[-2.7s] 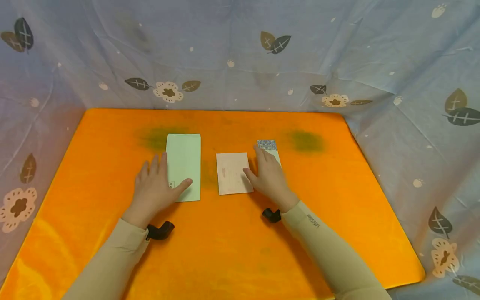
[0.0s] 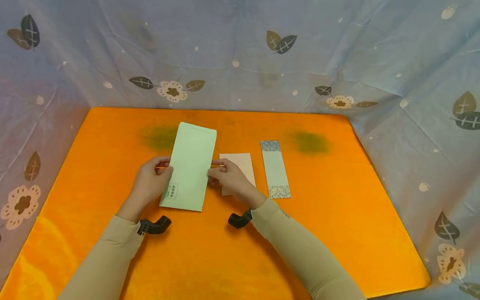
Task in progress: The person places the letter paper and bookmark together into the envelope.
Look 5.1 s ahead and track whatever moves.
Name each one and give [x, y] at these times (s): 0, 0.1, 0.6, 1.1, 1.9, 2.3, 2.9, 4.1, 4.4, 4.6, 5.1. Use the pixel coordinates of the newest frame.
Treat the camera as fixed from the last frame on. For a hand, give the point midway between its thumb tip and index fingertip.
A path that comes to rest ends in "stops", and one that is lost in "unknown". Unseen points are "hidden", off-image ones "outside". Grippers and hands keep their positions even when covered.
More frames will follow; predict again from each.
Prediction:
light green envelope: [190, 167] [191, 168] [192, 172] [193, 172] [190, 170] [190, 171] [185, 169] [180, 170] stops
left hand: [172, 162] [173, 163] [175, 163] [178, 162] [191, 168] [192, 170] [188, 170] [184, 169] stops
right hand: [209, 166] [211, 165] [221, 160] [223, 163] [222, 165] [221, 166] [225, 162] [218, 166] [221, 165] [226, 162] [243, 153]

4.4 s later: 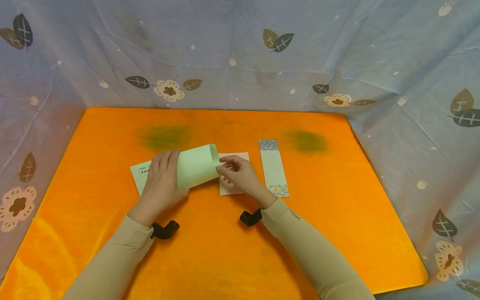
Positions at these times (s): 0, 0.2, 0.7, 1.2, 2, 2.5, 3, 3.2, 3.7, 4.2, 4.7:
folded pink letter paper: [233, 175] [233, 175] [233, 175] [233, 175] [238, 173] [236, 177] [236, 182] [236, 181] [239, 173] [247, 161] [253, 152]
right hand: [218, 165] [224, 161] [240, 152] [242, 153] [241, 157] [243, 162] [245, 164] [247, 162] [258, 155] [267, 147] [272, 143]

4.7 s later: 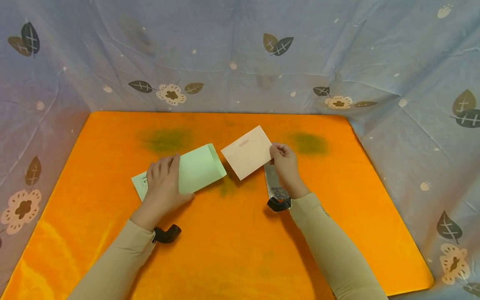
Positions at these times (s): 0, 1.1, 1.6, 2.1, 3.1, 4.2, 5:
folded pink letter paper: [248, 152] [240, 151] [239, 151] [237, 151] [235, 153] [228, 158] [226, 159]
right hand: [272, 145] [263, 144] [263, 143] [261, 146] [258, 152] [252, 156] [250, 159]

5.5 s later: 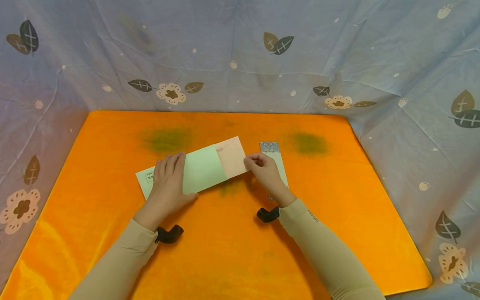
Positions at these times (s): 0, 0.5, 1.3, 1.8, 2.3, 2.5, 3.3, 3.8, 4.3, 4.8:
right hand: [247, 160] [243, 162] [242, 166] [237, 169] [235, 171] [233, 171] [230, 173] [238, 169] [259, 164] [275, 169]

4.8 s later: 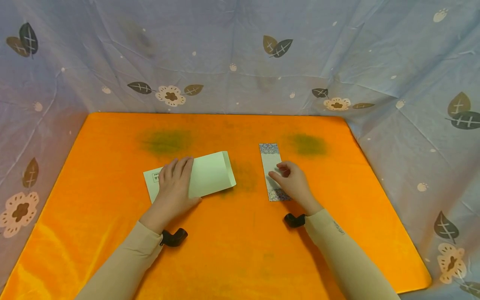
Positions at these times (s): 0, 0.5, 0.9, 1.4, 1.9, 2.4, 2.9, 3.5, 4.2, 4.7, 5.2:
bookmark with blue patterned ends: [272, 170] [272, 170] [276, 173] [277, 171] [276, 169] [270, 166] [263, 166] [261, 173] [256, 185] [245, 186] [235, 184]
right hand: [274, 170] [279, 176] [280, 178] [280, 175] [284, 167] [283, 166] [277, 166] [273, 170] [261, 175] [250, 174] [253, 178]

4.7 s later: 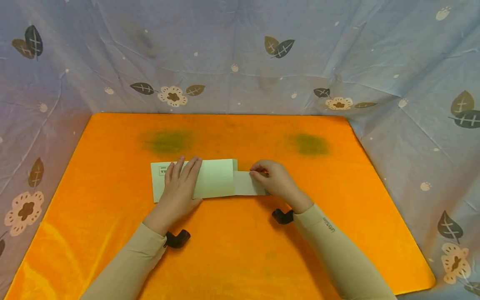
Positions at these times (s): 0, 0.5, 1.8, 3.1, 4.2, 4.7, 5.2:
right hand: [251, 174] [255, 178] [261, 175] [259, 167] [247, 169] [243, 171] [240, 171]

